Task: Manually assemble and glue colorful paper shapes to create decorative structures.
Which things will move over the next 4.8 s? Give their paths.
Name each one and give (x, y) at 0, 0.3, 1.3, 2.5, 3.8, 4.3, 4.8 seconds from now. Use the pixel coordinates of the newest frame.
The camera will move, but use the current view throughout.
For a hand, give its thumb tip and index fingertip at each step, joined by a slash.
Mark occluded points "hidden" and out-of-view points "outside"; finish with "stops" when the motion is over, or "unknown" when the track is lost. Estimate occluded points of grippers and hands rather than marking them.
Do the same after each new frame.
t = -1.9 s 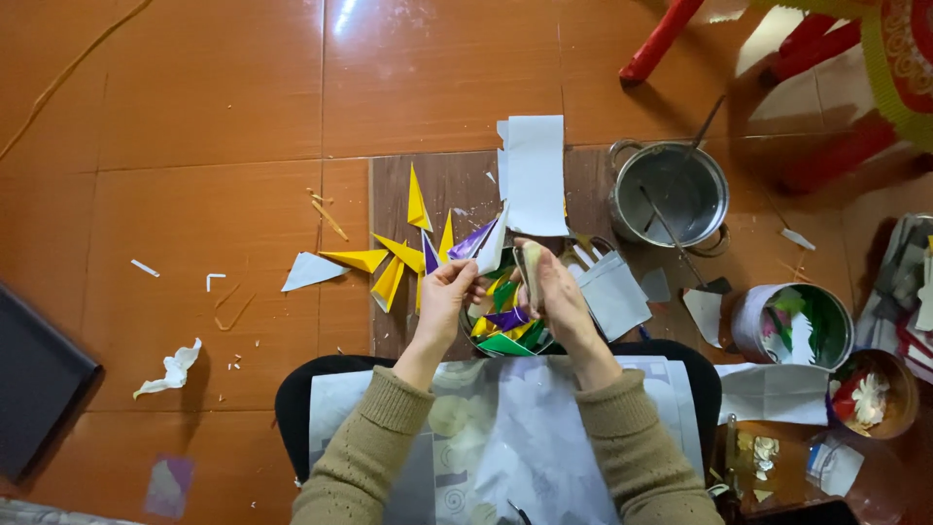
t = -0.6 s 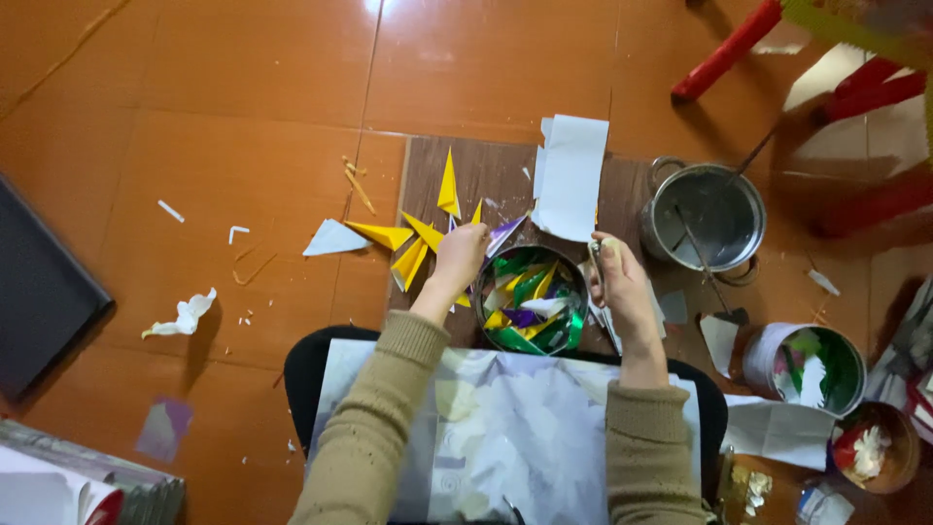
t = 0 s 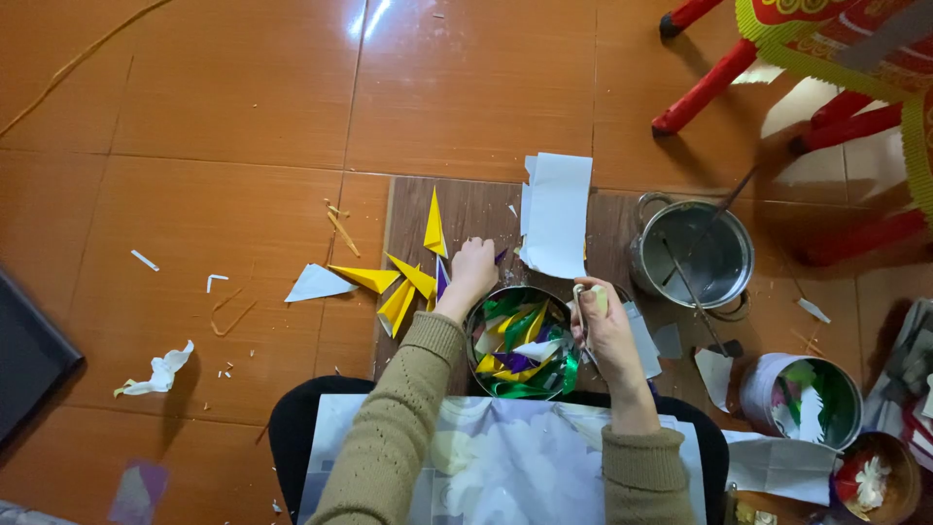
small cream stapler: (588, 309) (579, 319) (542, 369) (551, 342) (524, 322) (577, 296) (563, 305)
purple folded paper point: (499, 258) (499, 263) (519, 320) (536, 301) (545, 310) (518, 339) (518, 339)
yellow folded paper point: (434, 229) (434, 229) (434, 229) (434, 229) (434, 229) (434, 229) (432, 208)
left hand: (490, 265)/(486, 252) (503, 241)/(496, 223) (492, 316)/(489, 309) (508, 322)/(508, 319) (513, 325)/(519, 300) (468, 270)/(462, 268) (434, 224)/(425, 221)
right hand: (584, 289)/(578, 282) (553, 306)/(558, 305) (541, 317)/(544, 316) (517, 325)/(533, 303) (516, 324)/(526, 324) (585, 283)/(578, 271) (570, 294)/(557, 286)

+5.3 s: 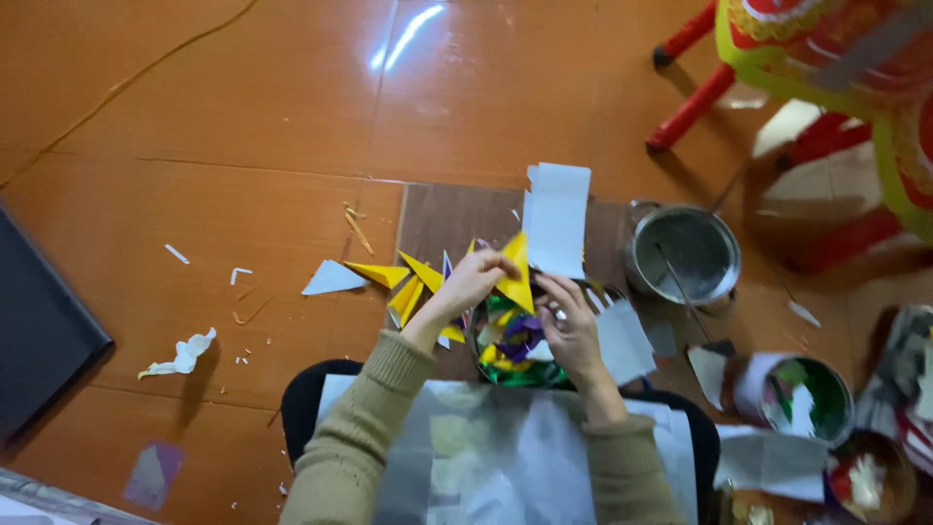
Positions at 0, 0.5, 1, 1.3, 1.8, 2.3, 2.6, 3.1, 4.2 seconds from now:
small cream stapler: (558, 314) (559, 354) (552, 365) hidden hidden hidden hidden (558, 322) (534, 323)
yellow folded paper point: (516, 274) (543, 302) (534, 324) (517, 329) (536, 310) (547, 295) (547, 297) (514, 283) (551, 309)
left hand: (500, 278)/(518, 276) (527, 308)/(522, 303) (522, 313)/(520, 309) (512, 329)/(512, 312) (509, 312)/(515, 297) (497, 305)/(504, 312) (496, 304)/(501, 312) (483, 293)/(485, 299) (499, 302)/(500, 297)
right hand: (541, 309)/(535, 281) (555, 305)/(561, 301) (538, 318)/(539, 311) (513, 350)/(514, 339) (527, 336)/(525, 329) (539, 326)/(543, 295) (537, 329)/(540, 288) (570, 289)/(555, 290) (532, 328)/(529, 322)

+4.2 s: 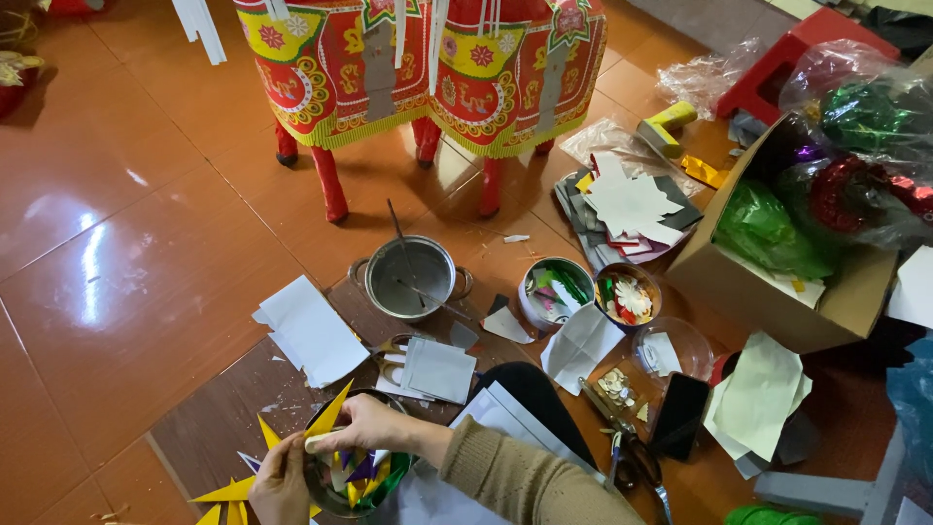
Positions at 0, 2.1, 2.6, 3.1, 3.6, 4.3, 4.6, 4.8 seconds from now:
small cream stapler: (321, 440) (348, 392) (352, 416) (373, 446) (364, 446) hidden hidden hidden
yellow folded paper point: (329, 414) (365, 452) hidden hidden hidden hidden hidden hidden
yellow folded paper point: (230, 491) (209, 454) (326, 432) (317, 427) (314, 426) (316, 459) (319, 454) (323, 454)
left hand: (299, 445)/(299, 438) (226, 463)/(216, 455) (311, 452)/(309, 443) (316, 450)/(310, 443) (285, 449)/(301, 443) (314, 456)/(306, 443) (316, 458)/(310, 440) (321, 460)/(313, 438)
right hand: (317, 449)/(321, 442) (329, 403)/(326, 394) (338, 441)/(325, 426) (336, 425)/(331, 421) (335, 415)/(331, 413) (330, 460)/(328, 456) (334, 464)/(326, 459) (336, 468)/(327, 464)

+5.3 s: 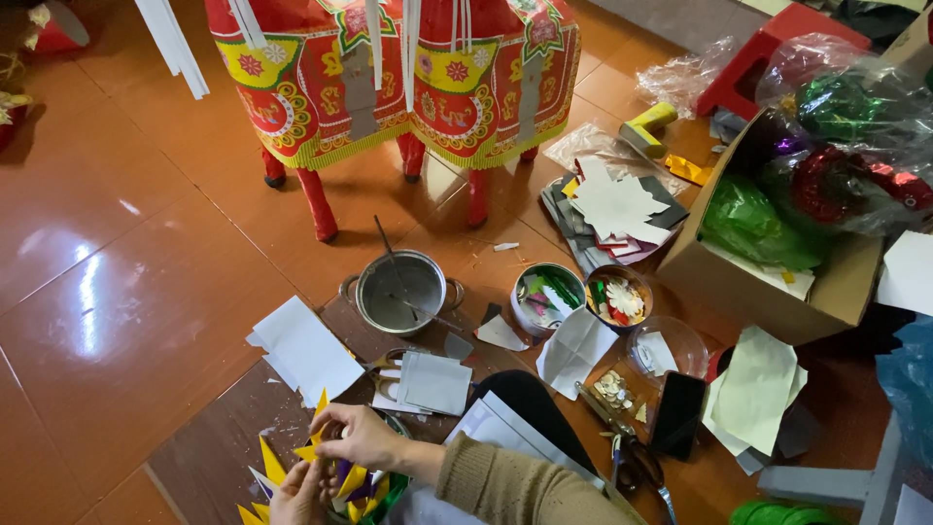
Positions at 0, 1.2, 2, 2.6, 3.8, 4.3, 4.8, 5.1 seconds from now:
small cream stapler: hidden (319, 427) (322, 454) (349, 389) hidden (360, 445) (365, 453) (368, 458)
yellow folded paper point: (316, 426) (293, 429) (329, 422) (365, 456) hidden hidden hidden hidden
yellow folded paper point: hidden hidden hidden hidden (338, 465) (341, 447) (360, 462) (343, 463)
left hand: (314, 463)/(321, 459) (283, 464)/(285, 463) (323, 472)/(307, 439) (320, 485)/(292, 471) (328, 465)/(328, 459) (328, 480)/(334, 483) (347, 484)/(330, 449) (333, 483)/(333, 477)
right hand: (321, 452)/(311, 436) (314, 432)/(314, 416) (318, 456)/(326, 447) (347, 385)/(344, 383) (330, 463)/(323, 444) (336, 421)/(339, 424) (336, 437)/(333, 441) (335, 445)/(334, 449)

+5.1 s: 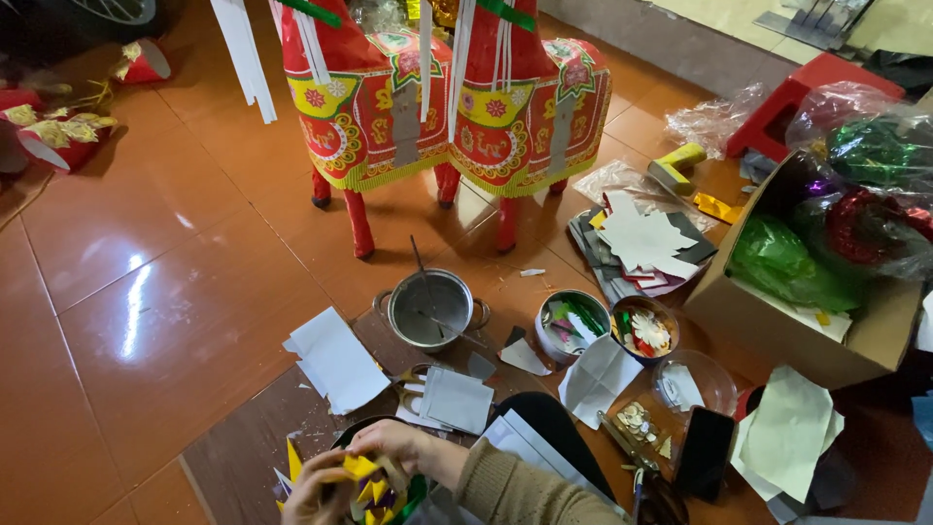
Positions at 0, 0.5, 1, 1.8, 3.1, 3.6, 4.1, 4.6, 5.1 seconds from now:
small cream stapler: (385, 464) (390, 472) (378, 471) hidden (341, 441) (348, 465) (360, 421) (373, 431) (368, 441)
yellow folded paper point: (360, 468) (339, 456) (329, 456) (333, 479) (314, 440) (351, 433) (347, 457) (376, 483) (376, 483)
left hand: (349, 488)/(349, 481) (332, 479)/(331, 470) (308, 479)/(314, 468) (327, 484)/(321, 470) (306, 473)/(313, 470) (341, 484)/(334, 451) (347, 489)/(340, 489) (305, 487)/(283, 505) (295, 490)/(293, 500)
right hand: (354, 449)/(353, 453) (350, 449)/(348, 447) (354, 439)/(347, 437) (344, 492)/(343, 486) (341, 436)/(333, 426) (344, 469)/(348, 461) (353, 419)/(357, 416) (365, 405)/(356, 406) (356, 417)/(348, 420)

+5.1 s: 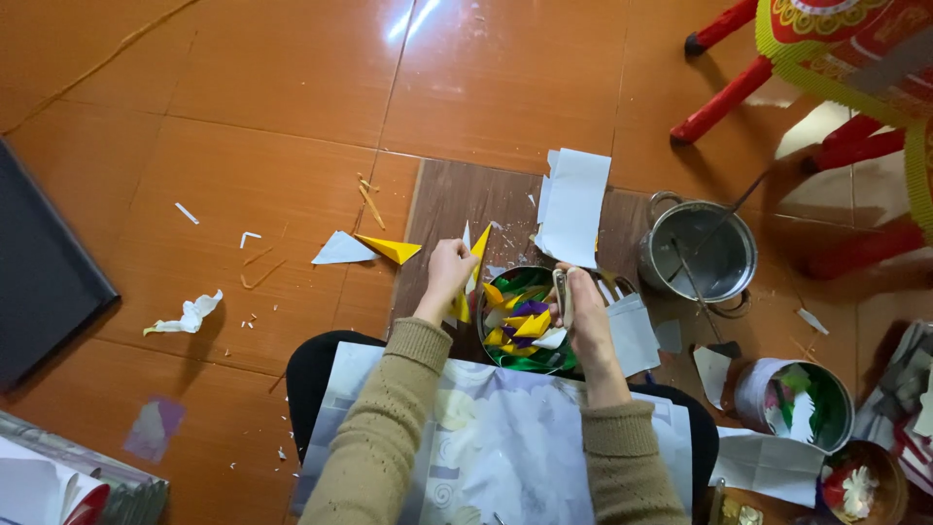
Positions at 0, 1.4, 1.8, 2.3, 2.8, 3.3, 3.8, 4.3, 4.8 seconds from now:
small cream stapler: (563, 295) (550, 332) (551, 335) (558, 319) (565, 303) (570, 306) (553, 289) (531, 294) (540, 288)
white folded paper point: (466, 238) (538, 274) (527, 298) (522, 278) (553, 265) (538, 265) (535, 263) (554, 278) (565, 280)
left hand: (473, 262)/(465, 266) (515, 273)/(512, 272) (521, 287)/(519, 278) (516, 293)/(519, 276) (524, 284)/(523, 288) (514, 271)/(513, 277) (510, 269)/(513, 270) (519, 274)/(521, 274) (524, 279)/(529, 277)
right hand: (576, 270)/(562, 264) (560, 283)/(561, 284) (533, 297)/(537, 292) (509, 311)/(512, 303) (534, 290)/(560, 251) (579, 269)/(580, 252) (545, 283)/(549, 276) (524, 294)/(533, 299) (530, 293)/(539, 301)

